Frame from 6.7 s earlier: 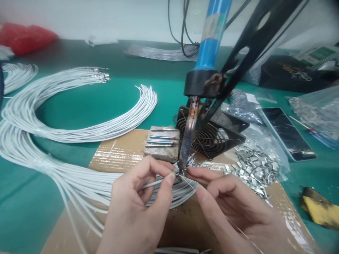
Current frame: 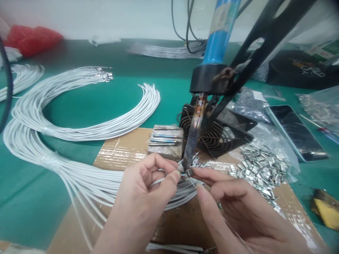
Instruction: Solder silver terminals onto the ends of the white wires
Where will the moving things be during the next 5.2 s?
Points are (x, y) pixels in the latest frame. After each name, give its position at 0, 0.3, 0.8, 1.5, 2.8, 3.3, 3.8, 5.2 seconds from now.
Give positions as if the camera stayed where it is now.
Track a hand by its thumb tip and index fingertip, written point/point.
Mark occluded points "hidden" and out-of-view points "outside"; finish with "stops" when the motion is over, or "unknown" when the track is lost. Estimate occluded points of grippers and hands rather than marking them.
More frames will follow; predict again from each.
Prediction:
left hand: (183, 174)/(175, 179) (184, 177)/(174, 178) (182, 175)/(175, 180) (185, 175)/(178, 181) (181, 172)/(177, 180) (179, 173)/(174, 178) (194, 160)/(180, 158) (195, 161)/(182, 161)

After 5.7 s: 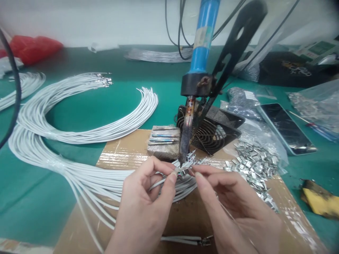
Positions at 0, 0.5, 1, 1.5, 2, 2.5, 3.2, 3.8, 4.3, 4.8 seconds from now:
white wire: (157, 184) (160, 215) (161, 227) (160, 231) (164, 233) (164, 237) (157, 234) (156, 236) outside outside
silver terminal: (183, 171) (188, 196) (194, 207) (194, 208) (197, 210) (193, 210) (190, 207) (195, 219) hidden hidden
thin solder wire: (224, 210) (236, 237) outside outside (239, 251) (234, 245) (283, 235) (281, 235) (274, 233) outside
left hand: (177, 173)/(175, 180) (182, 204)/(176, 207) (183, 214)/(178, 223) (181, 218)/(176, 229) (177, 219)/(179, 236) (181, 219)/(179, 235) (181, 220)/(173, 232) (173, 223)/(177, 240) (142, 230)/(141, 210) (161, 252)/outside
right hand: (200, 174)/(205, 185) (194, 188)/(194, 211) (203, 201)/(197, 225) (184, 222)/(190, 225) (195, 215)/(194, 223) (193, 210)/(190, 219) (300, 209)/(242, 210) (293, 211)/(237, 212) (282, 211)/(234, 212) (251, 213)/(234, 214)

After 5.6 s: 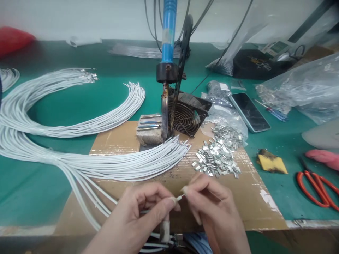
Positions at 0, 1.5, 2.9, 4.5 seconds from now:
thin solder wire: (213, 200) (207, 198) (197, 202) (239, 231)
white wire: (151, 210) (153, 203) (148, 195) (149, 202)
red-handled scissors: (314, 183) (314, 183) (314, 183) (208, 216)
left hand: (182, 198)/(175, 217) (186, 191)/(169, 205) (177, 175)/(170, 185) (175, 184)/(172, 193)
right hand: (187, 185)/(191, 202) (177, 194)/(175, 196) (177, 185)/(170, 186) (192, 204)/(213, 227)

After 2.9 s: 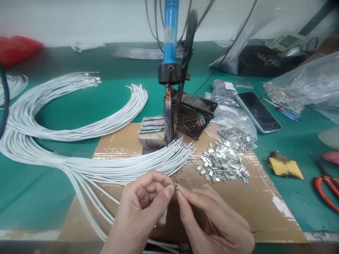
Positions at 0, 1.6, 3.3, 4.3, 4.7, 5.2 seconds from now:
thin solder wire: (204, 212) (252, 245) hidden (213, 222) (218, 226) (241, 203)
white wire: (151, 203) (153, 210) (152, 201) (154, 206) (153, 208) (151, 198)
red-handled scissors: (327, 186) (219, 228) (313, 177) stops
left hand: (182, 181)/(174, 191) (179, 190)/(176, 200) (175, 177)/(168, 186) (182, 186)/(172, 193) (181, 188)/(171, 197) (175, 177)/(168, 188)
right hand: (182, 192)/(175, 193) (198, 212)/(222, 239) (194, 187)/(187, 185) (181, 190)/(173, 192) (186, 194)/(180, 197) (203, 168)/(204, 169)

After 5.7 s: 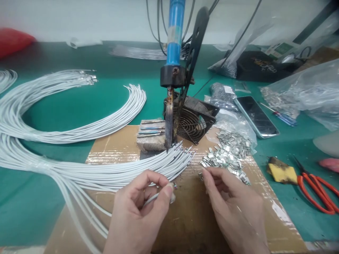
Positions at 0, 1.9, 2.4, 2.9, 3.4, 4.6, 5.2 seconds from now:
thin solder wire: (241, 212) hidden hidden hidden (200, 179) (202, 179) (200, 175)
white wire: (151, 199) (147, 178) (145, 172) (146, 172) (146, 168) (146, 163) (146, 162)
silver terminal: (202, 174) (173, 168) (168, 160) (169, 160) (168, 157) (168, 155) (168, 152)
left hand: (177, 190)/(169, 192) (165, 170)/(162, 176) (163, 163)/(162, 168) (163, 164)/(162, 168) (161, 159)/(162, 163) (162, 154)/(162, 158) (162, 151)/(163, 158)

